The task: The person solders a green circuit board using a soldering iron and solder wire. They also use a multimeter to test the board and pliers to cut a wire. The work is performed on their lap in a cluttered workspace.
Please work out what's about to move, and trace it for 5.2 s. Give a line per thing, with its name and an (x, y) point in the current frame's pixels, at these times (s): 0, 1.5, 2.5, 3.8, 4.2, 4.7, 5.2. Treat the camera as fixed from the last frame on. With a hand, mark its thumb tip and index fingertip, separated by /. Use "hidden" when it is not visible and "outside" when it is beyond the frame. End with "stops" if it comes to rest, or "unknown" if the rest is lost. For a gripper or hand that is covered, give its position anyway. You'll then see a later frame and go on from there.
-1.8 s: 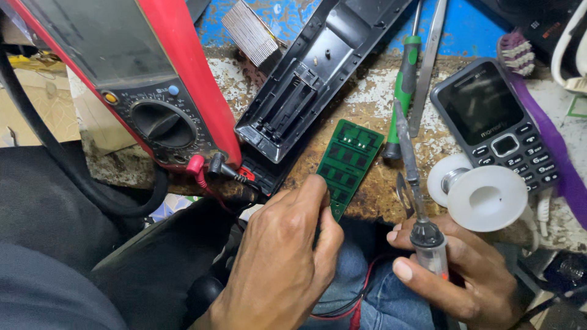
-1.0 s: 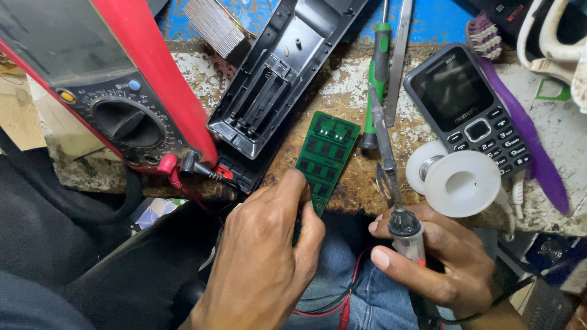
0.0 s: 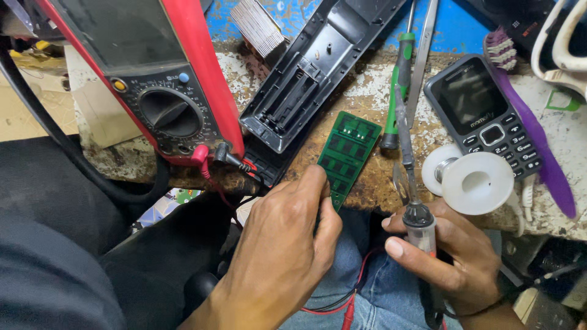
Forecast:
soldering iron: (418, 217) (391, 184) (408, 189) (390, 184) stops
small coil of solder wire: hidden hidden (294, 215) (261, 232) (257, 230) (255, 218) (252, 220)
left hand: (329, 209)/(322, 211) (310, 235)/(313, 228) (284, 249)/(291, 223) (284, 245)/(260, 228) (273, 245)/(260, 226) (262, 232)/(266, 207) (266, 233)/(256, 214)
right hand: (394, 253)/(393, 231) (377, 233)/(372, 224) (382, 223)/(375, 179) (370, 219)/(365, 219) (369, 224)/(364, 222) stops

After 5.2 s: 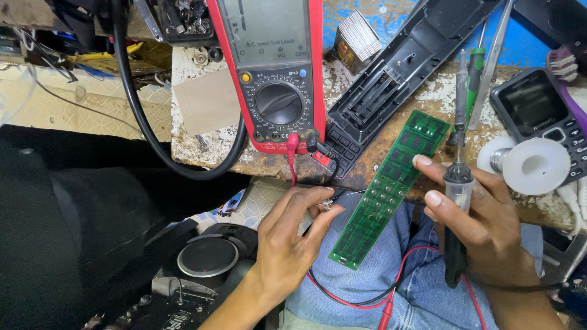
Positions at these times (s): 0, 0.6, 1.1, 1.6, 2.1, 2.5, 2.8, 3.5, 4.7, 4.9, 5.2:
soldering iron: (458, 175) (458, 175) (457, 175) (458, 176) (458, 176) (459, 175) (458, 176) (461, 175) (464, 173) (464, 173) (472, 180)
left hand: (339, 215)/(331, 197) (332, 210)/(339, 188) (330, 214)/(335, 188) (323, 213)/(329, 193) (340, 211)/(327, 199) (322, 207)/(332, 184) (317, 204)/(327, 183) (338, 213)/(334, 192) (370, 227)/(385, 223) (388, 213)/(391, 207) (398, 215)/(401, 205)
right hand: (436, 212)/(437, 205) (435, 212)/(438, 203) (435, 213)/(438, 206) (436, 214)/(437, 207) (437, 214)/(438, 206) (438, 214)/(439, 209) (437, 215)/(438, 208) (439, 216)/(441, 208) (436, 218)/(444, 208) (440, 218)/(444, 206) (443, 221)/(452, 216)

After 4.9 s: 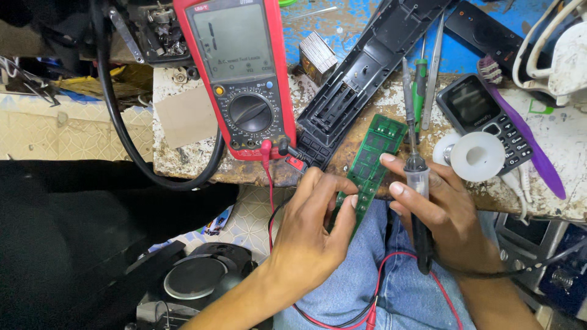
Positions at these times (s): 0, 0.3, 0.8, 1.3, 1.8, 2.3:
soldering iron: (415, 165) (422, 170) (472, 207) (458, 206) (460, 218) (496, 221)
left hand: (352, 206)/(355, 200) (361, 206)/(364, 197) (356, 209)/(358, 190) (358, 220)/(360, 200) (366, 226)/(370, 213) (354, 205)/(349, 208)
right hand: (401, 208)/(400, 196) (404, 210)/(407, 203) (415, 242)/(410, 214) (405, 237)/(405, 231) (420, 251)/(394, 238) (427, 249)/(413, 236)

